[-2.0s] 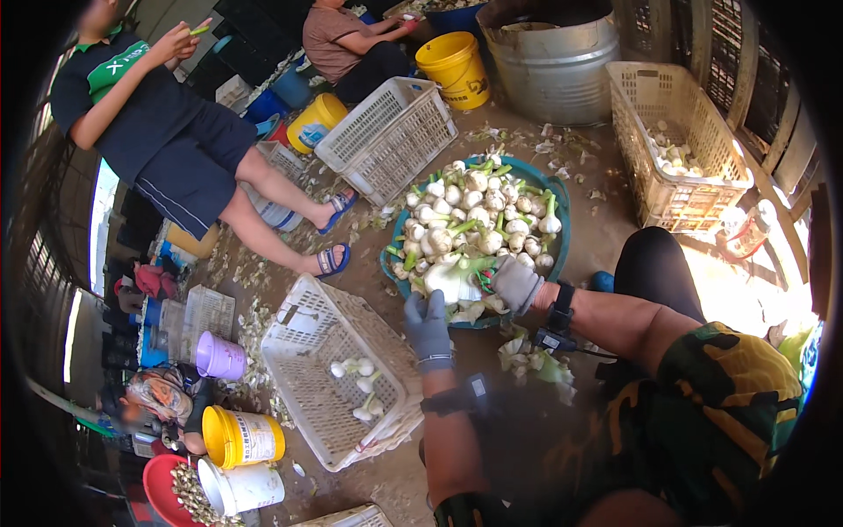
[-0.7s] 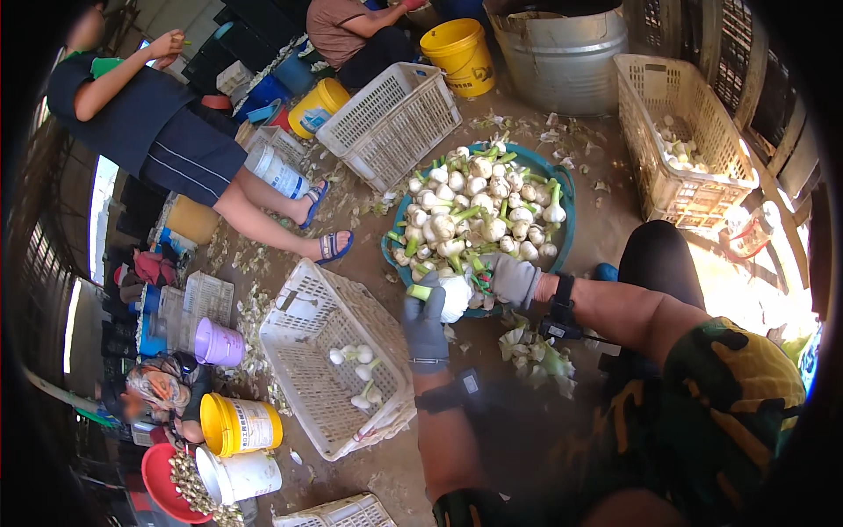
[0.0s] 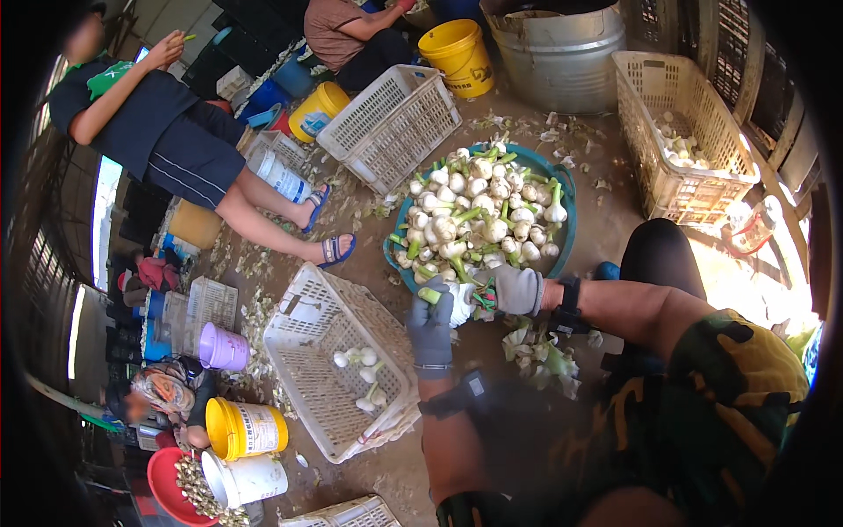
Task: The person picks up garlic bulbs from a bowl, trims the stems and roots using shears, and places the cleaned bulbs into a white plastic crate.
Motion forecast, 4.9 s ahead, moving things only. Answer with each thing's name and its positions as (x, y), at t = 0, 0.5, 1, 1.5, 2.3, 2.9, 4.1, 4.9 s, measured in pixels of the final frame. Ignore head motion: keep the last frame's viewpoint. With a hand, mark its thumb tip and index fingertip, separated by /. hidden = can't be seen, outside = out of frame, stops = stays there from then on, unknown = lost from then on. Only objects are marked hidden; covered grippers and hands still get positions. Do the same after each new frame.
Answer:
small green-handled shears: (482, 299) (481, 289) (481, 278) (483, 289) (491, 293) (492, 292) (496, 294) (481, 251)
large garlic bulb with short green stem: (454, 304) (435, 298) (443, 299) (451, 296) (456, 309) (466, 305) (451, 306) (328, 347)
left hand: (444, 293)/(442, 281) (403, 295)/(424, 284) (437, 291)/(435, 281) (441, 291)/(442, 273) (447, 300)/(446, 281) (464, 295)/(458, 282) (427, 293)/(443, 278) (400, 290)/(405, 282)
right hand: (481, 317)/(471, 296) (522, 354)/(513, 342) (468, 278)/(465, 274) (488, 298)/(473, 281) (493, 297)/(485, 293) (493, 302)/(485, 303) (493, 299)/(486, 293) (477, 231)/(476, 224)

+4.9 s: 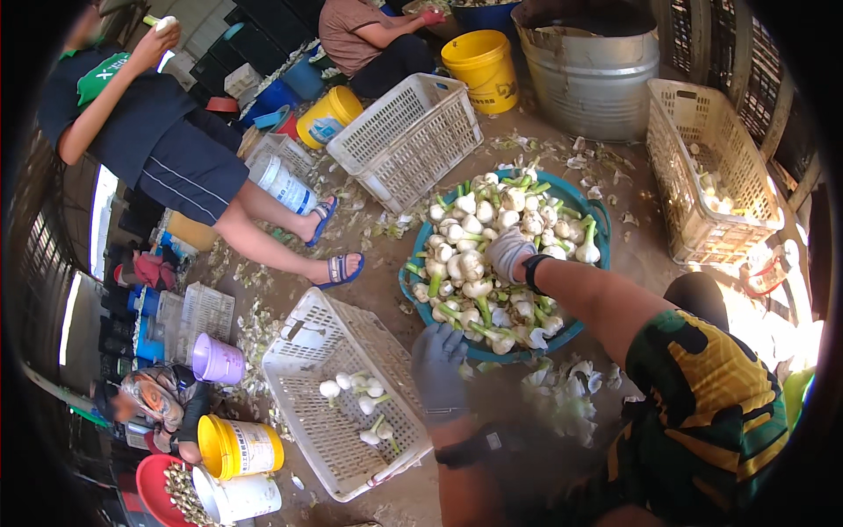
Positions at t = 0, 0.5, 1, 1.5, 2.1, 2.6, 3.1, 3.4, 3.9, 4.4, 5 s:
small green-handled shears: (521, 297) (514, 270) (517, 309) (528, 308) (532, 322) (523, 336) (513, 349) (526, 330) (528, 338) (540, 335) (525, 310)
white garlic bulb with long pale stem: hidden (484, 312) (490, 324) (492, 325) (491, 328) (490, 332) (477, 334) (488, 323) (490, 324) (484, 333) (495, 331)
left hand: (429, 336)/(433, 324) (509, 331)/(466, 295) (525, 343)/(483, 313) (498, 331)/(495, 318) (500, 326)/(490, 315) (481, 340)/(482, 315) (468, 331)/(469, 325) (471, 328)/(474, 320) (485, 323)/(492, 312) (471, 340)/(476, 313) (495, 331)/(499, 312)
right hand: (506, 264)/(505, 255) (499, 286)/(498, 281) (525, 319)/(524, 315) (540, 329)/(534, 315) (542, 345)/(545, 338) (555, 354)/(557, 345) (517, 344)/(515, 328) (533, 317)/(532, 308) (526, 336)/(525, 324) (527, 335)/(515, 322) (511, 307)/(520, 294)

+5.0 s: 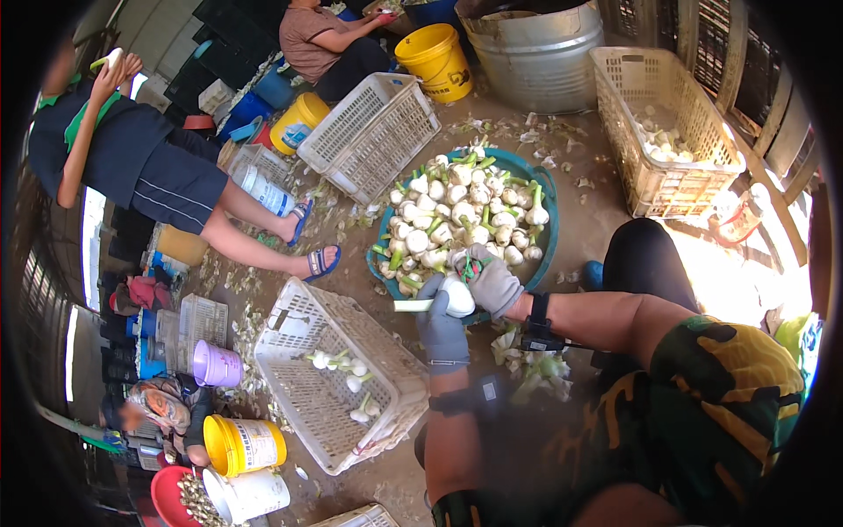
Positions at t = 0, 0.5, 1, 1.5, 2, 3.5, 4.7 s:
small green-handled shears: (468, 270) (488, 225) hidden hidden hidden (466, 281) hidden
white garlic bulb with long pale stem: (454, 298) (411, 323) (330, 377) stops
white garlic bulb with green stem: hidden hidden hidden hidden hidden (439, 290) (317, 357)
left hand: (439, 289)/(442, 273) (389, 314)/(399, 297) (358, 311)/(371, 296) (423, 278)/(417, 274) (420, 277)/(416, 275) (434, 282)/(437, 274) (385, 295)/(399, 286)
right hand: (453, 268)/(463, 257) (484, 240)/(481, 235) (475, 230)/(479, 222) (465, 256)/(458, 243) (464, 263)/(467, 251) (485, 289)/(482, 285) (505, 327)/(497, 319)

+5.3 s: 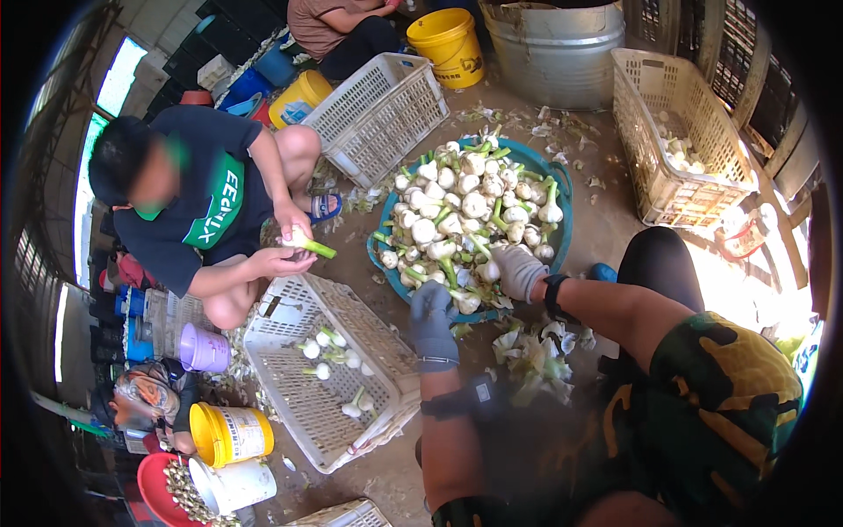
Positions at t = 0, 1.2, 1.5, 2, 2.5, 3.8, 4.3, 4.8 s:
small green-handled shears: hidden (474, 299) (469, 299) (465, 303) (496, 314) hidden (458, 280) (470, 268)
garlic bulb with slender green stem: (490, 269) (443, 289) (444, 284) (441, 286) (434, 298) hidden hidden hidden
white garlic bulb with green stem: hidden hidden hidden hidden hidden hidden (437, 297) (455, 291)
left hand: (435, 285)/(432, 280) (434, 292)/(432, 274) (440, 291)/(431, 273) (441, 290)/(431, 275) (414, 296)/(422, 274) (327, 334)/(345, 317) (443, 292)/(418, 278) (473, 293)/(446, 272)
right hand: (503, 277)/(495, 256) (480, 299)/(468, 280) (479, 296)/(471, 281) (474, 292)/(465, 277) (506, 312)/(500, 299) (461, 308)/(462, 303) (464, 291)/(457, 277) (481, 290)/(476, 273)

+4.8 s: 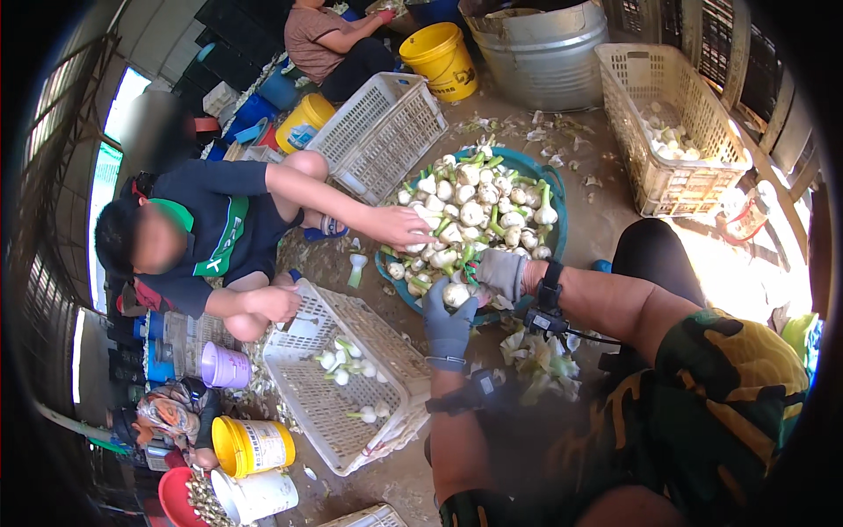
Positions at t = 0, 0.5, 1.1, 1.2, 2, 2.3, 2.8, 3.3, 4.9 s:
small green-handled shears: (470, 273) (466, 282) (472, 275) (467, 284) (475, 276) (482, 304) (491, 347) (457, 332) hidden
white garlic bulb with green stem: (456, 295) (450, 299) (452, 291) (445, 300) (450, 303) (428, 301) (427, 305) (397, 314) hidden
left hand: (473, 296)/(447, 278) (467, 299)/(440, 280) (442, 287)/(439, 278) (428, 291)/(443, 284) (455, 297)/(443, 287) (439, 300)/(414, 286) (408, 301)/(417, 286) (365, 326)/(375, 310) (464, 289)/(451, 274)
right hand: (482, 293)/(476, 278) (483, 298)/(485, 283) (490, 289)/(489, 281) (469, 295)/(470, 284) (485, 293)/(486, 280) (510, 344)/(502, 336) (495, 343)/(491, 335) (459, 334)/(454, 328) (489, 289)/(486, 272)

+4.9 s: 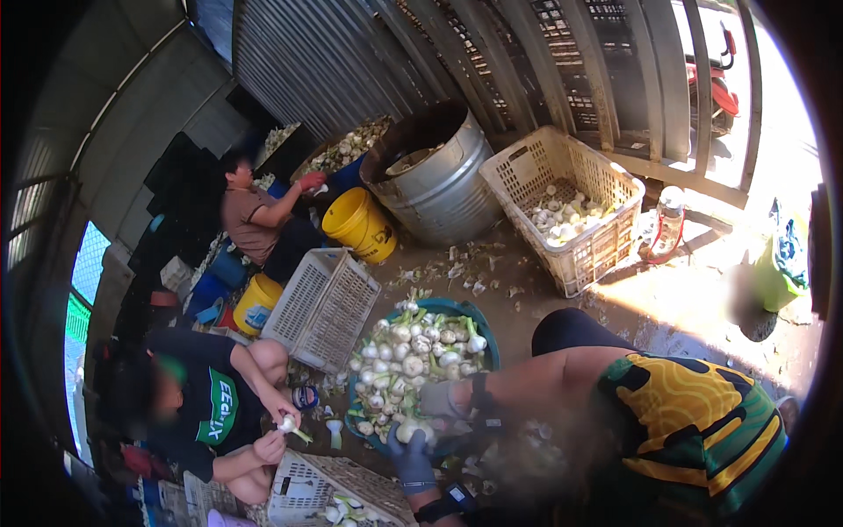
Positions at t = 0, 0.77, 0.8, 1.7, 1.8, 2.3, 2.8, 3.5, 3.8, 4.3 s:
small green-handled shears: hidden (433, 404) (435, 413) (426, 402) (425, 401) (450, 426) (455, 448) (427, 417) (417, 422) (419, 426)
garlic bulb with thick green stem: (414, 432) (423, 423) (425, 428) (418, 424) (416, 423) (394, 437) (376, 448) (389, 430) (392, 425) (394, 424)
left hand: (420, 419)/(408, 409) (411, 415)/(405, 406) (410, 416)/(405, 407) (407, 419)/(400, 414) (407, 420)/(403, 414) (380, 434)/(378, 424) (357, 445)/(360, 436) (378, 431)/(373, 430) (387, 427)/(381, 426) (385, 426)/(381, 427)
right hand: (447, 413)/(442, 400) (456, 410)/(454, 405) (455, 412)/(454, 405) (426, 411)/(423, 404) (429, 393)/(428, 387) (468, 429)/(459, 422) (472, 443)/(463, 439) (421, 417)/(426, 418) (418, 420)/(421, 416) (418, 425)/(422, 420)

